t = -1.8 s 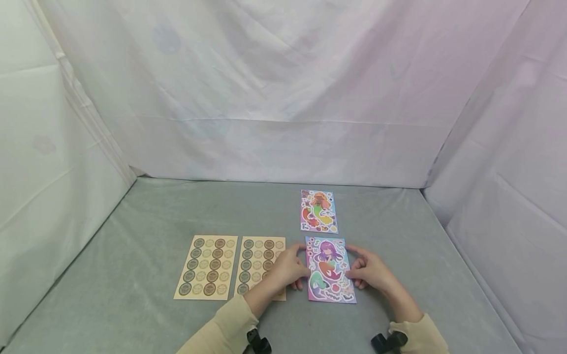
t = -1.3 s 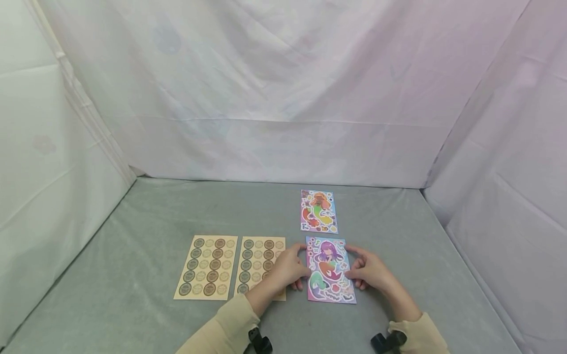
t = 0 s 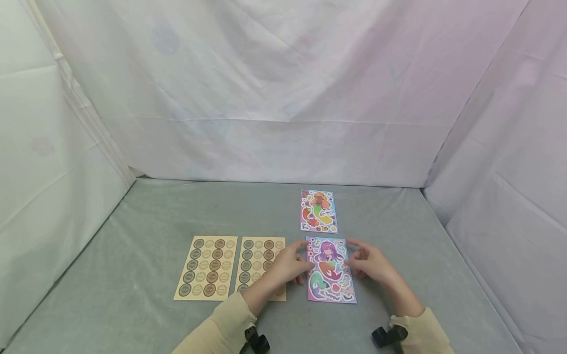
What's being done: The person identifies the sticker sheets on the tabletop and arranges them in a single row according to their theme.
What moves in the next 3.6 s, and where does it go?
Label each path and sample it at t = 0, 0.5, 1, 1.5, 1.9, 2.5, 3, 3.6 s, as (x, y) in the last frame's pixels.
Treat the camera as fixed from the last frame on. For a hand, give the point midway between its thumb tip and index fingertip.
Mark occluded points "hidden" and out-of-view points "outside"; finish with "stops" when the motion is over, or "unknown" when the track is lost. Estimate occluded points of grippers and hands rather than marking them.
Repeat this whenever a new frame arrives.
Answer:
left hand: (313, 255) (311, 250) (308, 240) (307, 232) (307, 228) (307, 222) (306, 217) (307, 213)
right hand: (348, 253) (349, 244) (350, 236) (350, 231) (348, 227) (345, 222) (343, 219) (341, 217)

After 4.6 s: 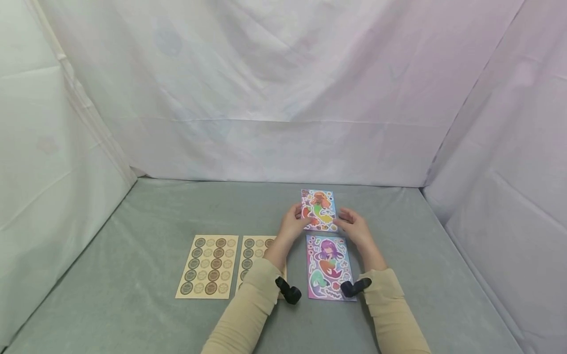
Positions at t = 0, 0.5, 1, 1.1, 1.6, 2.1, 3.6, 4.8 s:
right hand: (340, 215) (338, 215) (339, 215) (339, 215) (341, 214) (342, 214) (346, 215) (350, 209)

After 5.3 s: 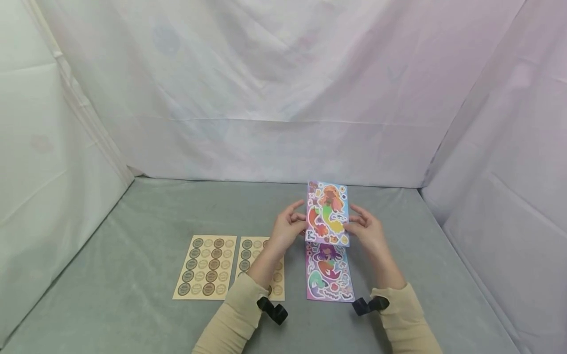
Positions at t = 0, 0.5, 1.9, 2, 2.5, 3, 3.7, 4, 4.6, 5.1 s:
orange-haired mermaid sticker sheet: (327, 212) (333, 219) (349, 238) (351, 240) (358, 248) (363, 254) (368, 258) (369, 260) (373, 263) (375, 265)
left hand: (306, 213) (312, 220) (328, 239) (330, 241) (339, 250) (344, 256) (351, 262) (351, 263) (355, 265) (356, 268)
right hand: (350, 215) (355, 221) (371, 240) (372, 242) (380, 249) (386, 256) (391, 260) (392, 261) (394, 263) (397, 267)

